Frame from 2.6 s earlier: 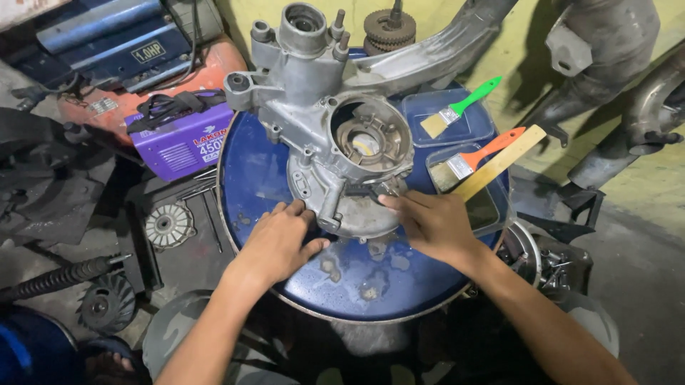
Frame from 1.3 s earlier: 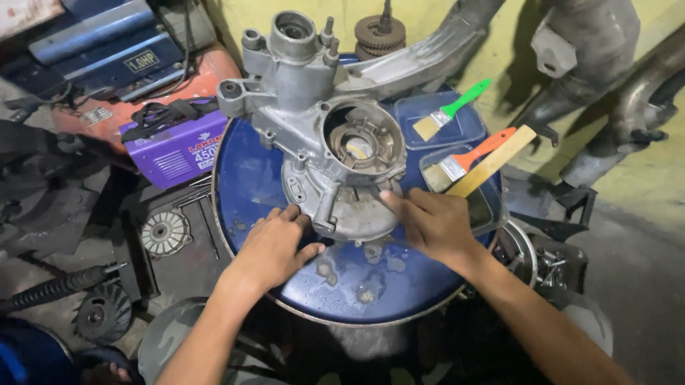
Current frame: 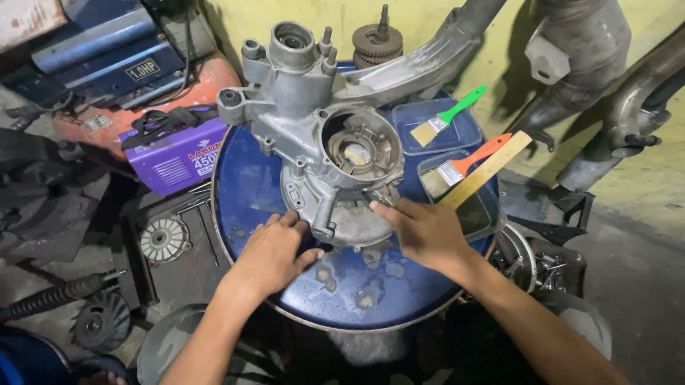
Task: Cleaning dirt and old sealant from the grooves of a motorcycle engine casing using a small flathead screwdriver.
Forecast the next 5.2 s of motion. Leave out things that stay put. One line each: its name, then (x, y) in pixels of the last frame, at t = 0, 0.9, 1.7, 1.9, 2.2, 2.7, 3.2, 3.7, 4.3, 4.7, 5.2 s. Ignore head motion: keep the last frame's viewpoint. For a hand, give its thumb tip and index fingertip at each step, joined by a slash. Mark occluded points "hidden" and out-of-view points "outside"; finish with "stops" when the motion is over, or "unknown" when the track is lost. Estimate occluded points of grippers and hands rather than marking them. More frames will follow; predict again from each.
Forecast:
small black cleaning brush: (371, 201) (374, 198) (374, 203) (381, 207) (391, 199) (379, 201) (380, 199) (384, 191) (381, 198) (379, 196) (378, 213)
right hand: (398, 216)/(379, 213) (398, 213)/(379, 203) (392, 212)/(374, 204) (393, 214)/(380, 208) (397, 203)/(384, 196) (389, 209)/(378, 202) (393, 206)/(381, 198) (387, 199)/(387, 201) (385, 207)/(381, 202) (385, 202)/(379, 199) (382, 217)/(376, 208)

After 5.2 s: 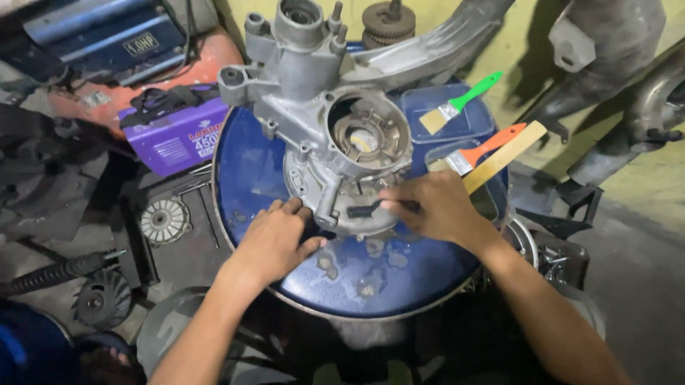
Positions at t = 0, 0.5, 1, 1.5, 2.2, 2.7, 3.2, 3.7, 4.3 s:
small black cleaning brush: (383, 203) (381, 183) (382, 183) (389, 189) (383, 187) (398, 180) (391, 182) (397, 180) (376, 194)
left hand: (320, 243)/(307, 218) (321, 245)/(306, 221) (320, 244)/(305, 220) (319, 244)/(306, 219) (319, 244)/(305, 222) (319, 245)/(305, 221) (319, 253)/(309, 230) (320, 228)/(315, 213) (322, 230)/(320, 211)
right hand: (387, 207)/(381, 198) (387, 190)/(381, 182) (386, 191)/(389, 190) (394, 195)/(397, 192) (388, 192)/(394, 190) (406, 184)/(397, 181) (386, 188)/(395, 182) (391, 181)/(411, 183) (370, 199)/(387, 197)

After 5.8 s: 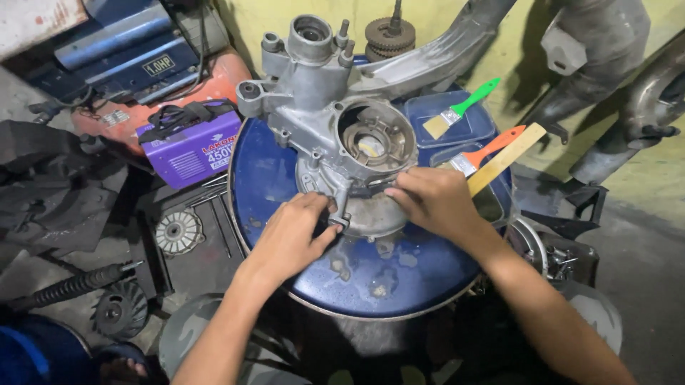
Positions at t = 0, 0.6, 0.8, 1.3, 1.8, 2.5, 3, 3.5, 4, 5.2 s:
small black cleaning brush: (389, 186) (395, 182) (408, 180) (397, 182) (509, 169) (501, 179) (395, 184) (396, 187) (395, 190) (399, 194)
right hand: (389, 188)/(406, 195) (399, 185)/(417, 195) (409, 179)/(432, 190) (394, 188)/(411, 193) (514, 171)/(529, 170) (509, 184)/(532, 185) (394, 185)/(410, 195) (393, 190)/(413, 199) (392, 192)/(416, 199) (399, 195)/(409, 204)

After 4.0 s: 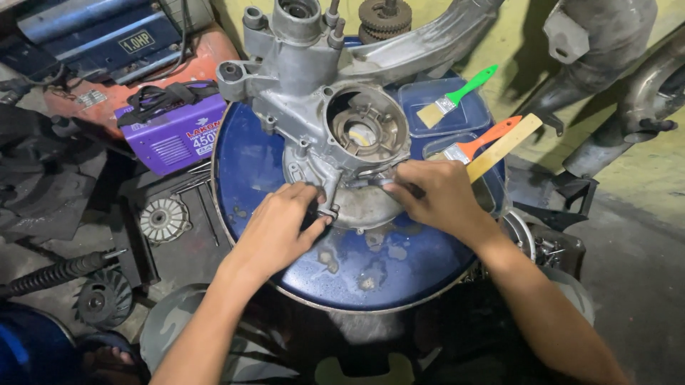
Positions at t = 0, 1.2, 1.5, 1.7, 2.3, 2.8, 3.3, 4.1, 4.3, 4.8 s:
small black cleaning brush: (386, 182) (390, 186) (402, 185) (394, 185) (398, 184) (404, 185) (397, 178) (395, 177) stops
right hand: (383, 184)/(408, 192) (391, 187)/(400, 197) (398, 183)/(412, 193) (394, 185)/(408, 193) (403, 185)/(415, 194) (400, 189)/(400, 185) (405, 183)/(401, 184) (403, 184)/(405, 185) (397, 191)/(397, 193) (397, 191)/(395, 187)

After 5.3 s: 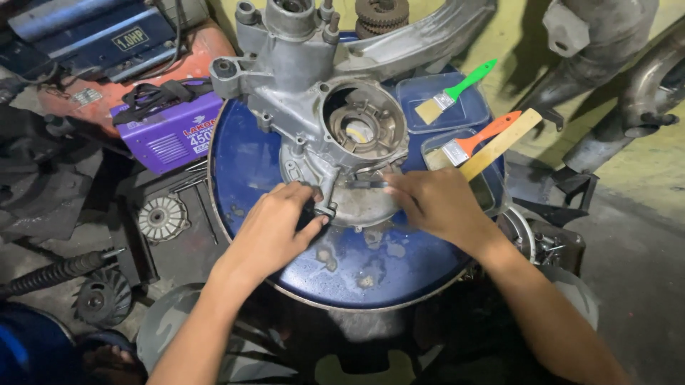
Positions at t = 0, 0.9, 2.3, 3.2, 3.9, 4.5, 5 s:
small black cleaning brush: (383, 185) (390, 174) (378, 197) (381, 192) (382, 190) (405, 187) (396, 190)
right hand: (390, 193)/(385, 186) (394, 183)/(396, 181) (393, 203)/(383, 203) (394, 204)/(391, 201) (392, 200)/(387, 197) (415, 190)/(410, 191) (397, 195)/(396, 193)

